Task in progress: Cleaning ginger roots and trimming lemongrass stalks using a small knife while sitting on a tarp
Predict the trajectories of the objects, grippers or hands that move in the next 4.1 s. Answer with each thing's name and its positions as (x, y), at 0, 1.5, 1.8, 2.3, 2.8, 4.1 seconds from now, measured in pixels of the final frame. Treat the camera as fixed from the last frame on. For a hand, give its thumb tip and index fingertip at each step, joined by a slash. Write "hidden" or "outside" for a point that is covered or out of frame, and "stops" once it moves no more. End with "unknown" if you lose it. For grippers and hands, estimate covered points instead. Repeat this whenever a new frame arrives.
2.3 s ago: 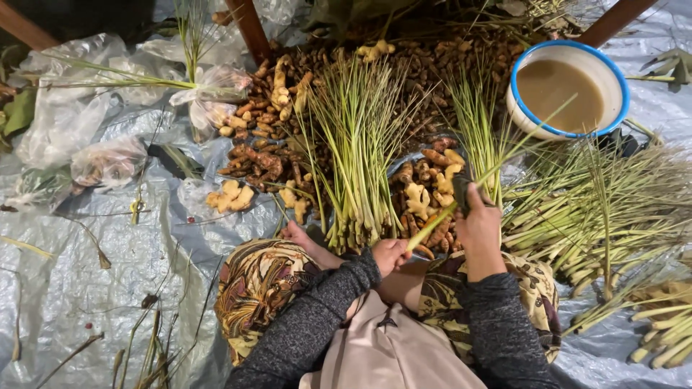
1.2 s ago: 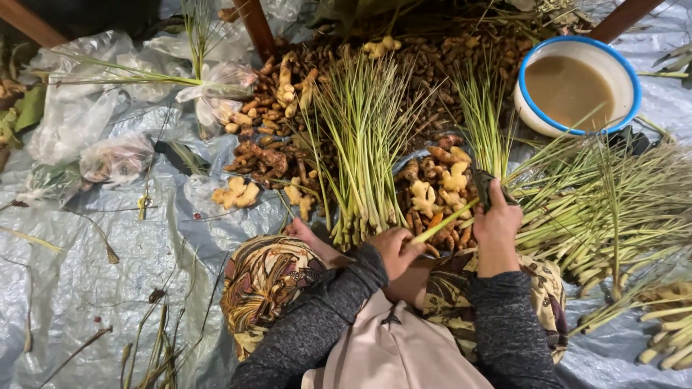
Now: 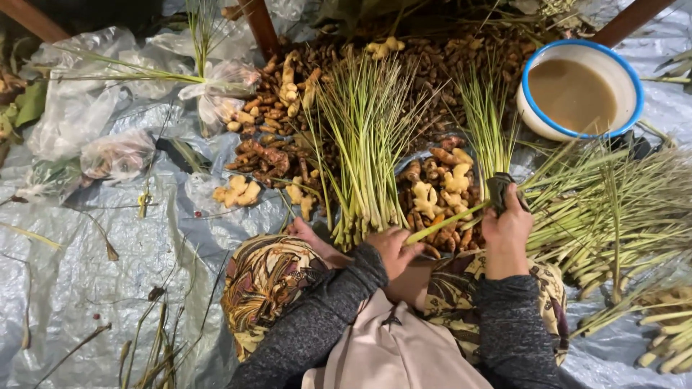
dark green scrubbing pad: (503, 191) (429, 208) (406, 218) (486, 192) (410, 215) (414, 211)
lemongrass stalk: (494, 201) (479, 169) (462, 153) (495, 191) (466, 152) (459, 137)
left hand: (422, 244)/(404, 250) (408, 229)/(403, 241) (398, 221)/(404, 246) (425, 239)/(418, 269) (412, 233)/(397, 254) (406, 223)/(406, 241)
right hand: (513, 183)/(510, 194) (423, 219)/(432, 205) (404, 218)/(411, 212) (501, 186)/(499, 196) (410, 214)/(416, 205) (416, 206)/(421, 202)

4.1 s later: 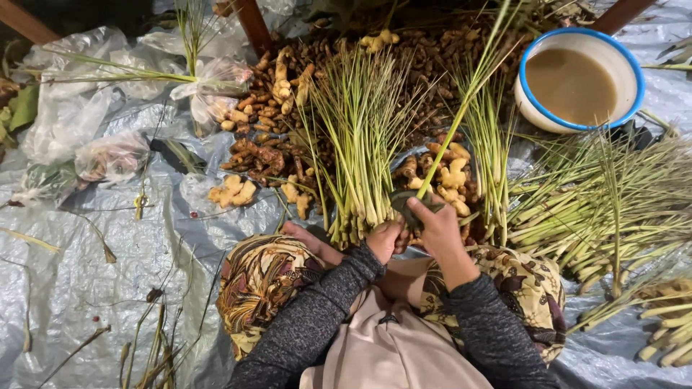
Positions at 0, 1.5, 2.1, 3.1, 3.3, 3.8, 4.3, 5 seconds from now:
dark green scrubbing pad: (409, 206) (479, 182) (457, 197) (413, 199) (408, 205) (462, 194) (404, 208) (457, 193)
lemongrass stalk: hidden (523, 129) (440, 114) (455, 132) (441, 123) (473, 177) (425, 138) (470, 173)
left hand: (401, 218)/(402, 237) (396, 219)/(382, 232) (405, 217)/(402, 216) (402, 219)/(398, 229) (398, 219)/(393, 230) (413, 232)/(415, 247) (395, 219)/(394, 227) (412, 219)/(414, 242)
right hand: (410, 201)/(416, 198) (468, 209)/(473, 183) (473, 187)/(466, 199) (424, 204)/(424, 191) (401, 213)/(407, 208) (459, 183)/(464, 188) (401, 211)/(405, 207) (454, 185)/(457, 189)

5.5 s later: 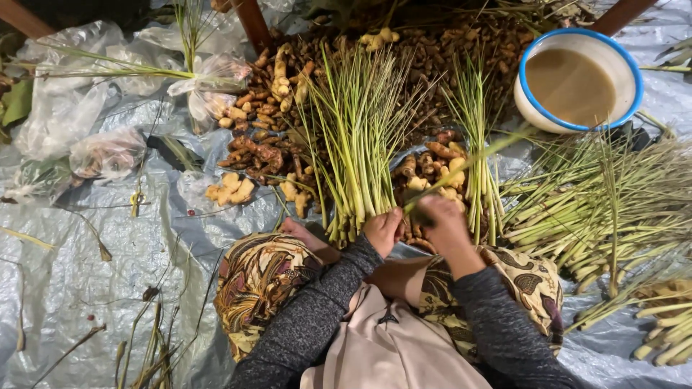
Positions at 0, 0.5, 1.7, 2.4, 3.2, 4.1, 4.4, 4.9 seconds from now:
dark green scrubbing pad: (417, 209) (436, 198) (427, 211) (452, 197) (463, 195) (465, 194) (497, 185) (517, 184)
lemongrass stalk: (463, 166) (467, 157) (453, 156) (475, 169) (469, 179) (459, 191) (469, 204) (455, 208)
left hand: (397, 209)/(401, 237) (404, 215)/(403, 242) (409, 220)/(409, 242) (412, 227)/(403, 231) (427, 244)/(429, 266) (417, 251)/(407, 264) (406, 259)/(392, 270) (381, 248)/(366, 259)
right hand: (430, 198)/(432, 200) (433, 190)/(434, 191) (427, 198)/(430, 201) (446, 187)/(450, 186) (457, 183)/(465, 190) (467, 180)/(469, 189) (506, 178)/(503, 184) (533, 177)/(527, 187)

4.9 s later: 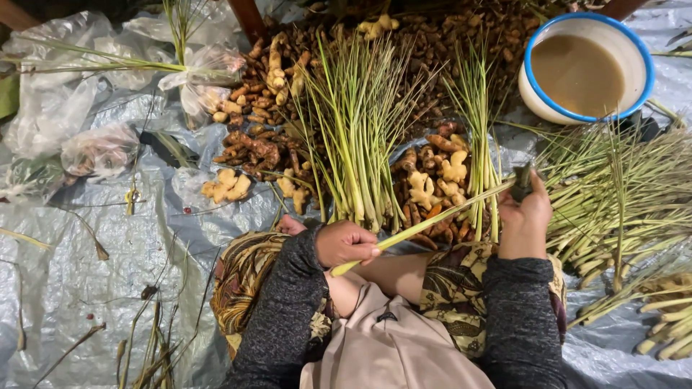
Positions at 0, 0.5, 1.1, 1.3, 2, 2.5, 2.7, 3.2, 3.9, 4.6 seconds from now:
dark green scrubbing pad: (521, 182) (527, 181) (423, 206) (445, 200) (520, 185) (511, 185) (396, 208) (405, 209) (482, 175) (497, 176)
lemongrass stalk: (456, 209) (420, 165) (440, 174) (456, 184) (470, 208) (370, 138) (331, 146) (340, 123) (342, 140) hidden
left hand: (380, 251)/(364, 263) (379, 225)/(373, 242) (407, 232)/(392, 238) (413, 240)/(398, 245) (396, 254)/(380, 264) (370, 205)/(363, 218) (376, 198)/(367, 206) (379, 194)/(375, 210) (349, 196)/(335, 186) (352, 199)/(329, 190)
right hand: (538, 174)/(531, 184) (543, 172)/(533, 180) (421, 195)/(425, 195) (450, 183)/(450, 188) (541, 175)/(528, 176) (545, 178)/(526, 178) (417, 210)/(419, 201) (409, 199)/(405, 207) (473, 186)/(487, 179) (497, 181)/(499, 179)

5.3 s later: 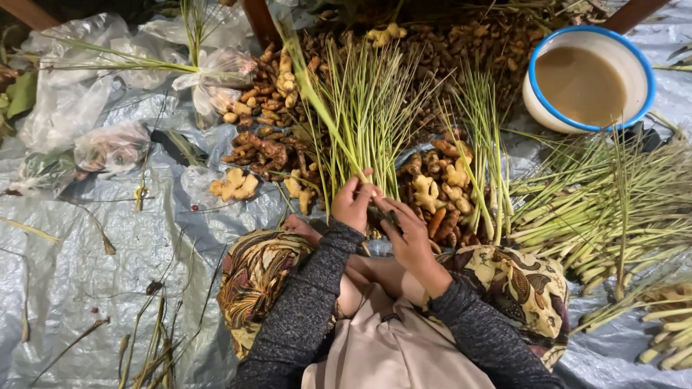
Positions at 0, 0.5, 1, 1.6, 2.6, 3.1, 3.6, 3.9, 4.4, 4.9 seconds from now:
dark green scrubbing pad: (383, 216) (431, 194) (410, 195) (475, 186) (413, 205) (496, 182) (406, 200) (414, 202) (488, 183) (411, 204)
lemongrass stalk: (328, 121) (440, 123) (441, 111) (483, 180) (464, 132) (499, 179) (448, 125) (455, 142) (489, 182) (454, 123)
left hand: (369, 183)/(370, 167) (389, 194)/(386, 170) (393, 198)/(389, 195) (413, 218)/(413, 219) (400, 208)/(400, 229) (423, 231)/(416, 244) (402, 214)/(393, 227) (406, 208)/(395, 227) (421, 229)/(419, 253) (400, 211)/(402, 234)
right hand: (384, 217)/(382, 199) (431, 186)/(428, 179) (417, 198)/(413, 205) (461, 189)/(466, 180) (411, 196)/(413, 199) (495, 170)/(496, 178) (392, 195)/(397, 206) (405, 196)/(404, 203) (490, 172)/(484, 179) (401, 207)/(408, 215)

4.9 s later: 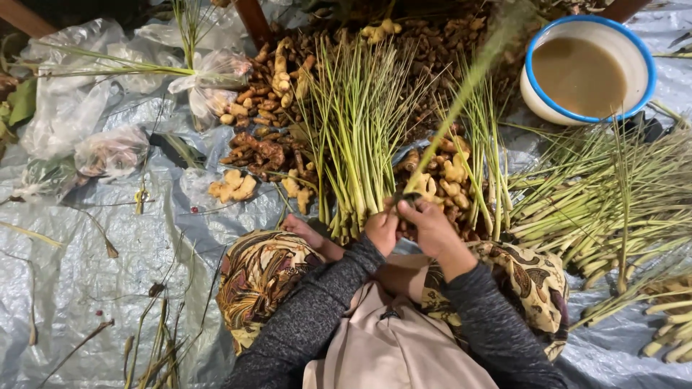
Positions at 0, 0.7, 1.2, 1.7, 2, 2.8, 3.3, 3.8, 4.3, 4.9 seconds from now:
dark green scrubbing pad: (408, 203) (470, 184) (450, 190) (477, 182) (401, 205) (454, 190) (495, 173) (471, 185) (492, 172) (429, 191)
lemongrass stalk: (449, 121) (481, 168) (467, 159) (472, 176) (444, 130) (473, 164) (489, 175) (319, 124) hidden hidden
lemongrass stalk: hidden hidden hidden hidden hidden hidden hidden hidden (500, 139) (438, 142)
left hand: (397, 211)/(400, 234) (423, 236)/(418, 257) (421, 228)/(416, 242) (429, 241)/(421, 250) (396, 211)/(391, 232) (418, 229)/(414, 255) (423, 237)/(406, 262) (340, 187)/(337, 198) (350, 199)/(331, 188) (394, 199)/(390, 220)
right hand: (397, 206)/(405, 214) (468, 167)/(461, 174) (444, 175)/(444, 185) (487, 167)/(466, 174) (396, 202)/(399, 214) (439, 202)/(454, 180) (496, 161)/(489, 167) (461, 185)/(474, 195) (488, 167)/(481, 170) (406, 193)/(428, 184)

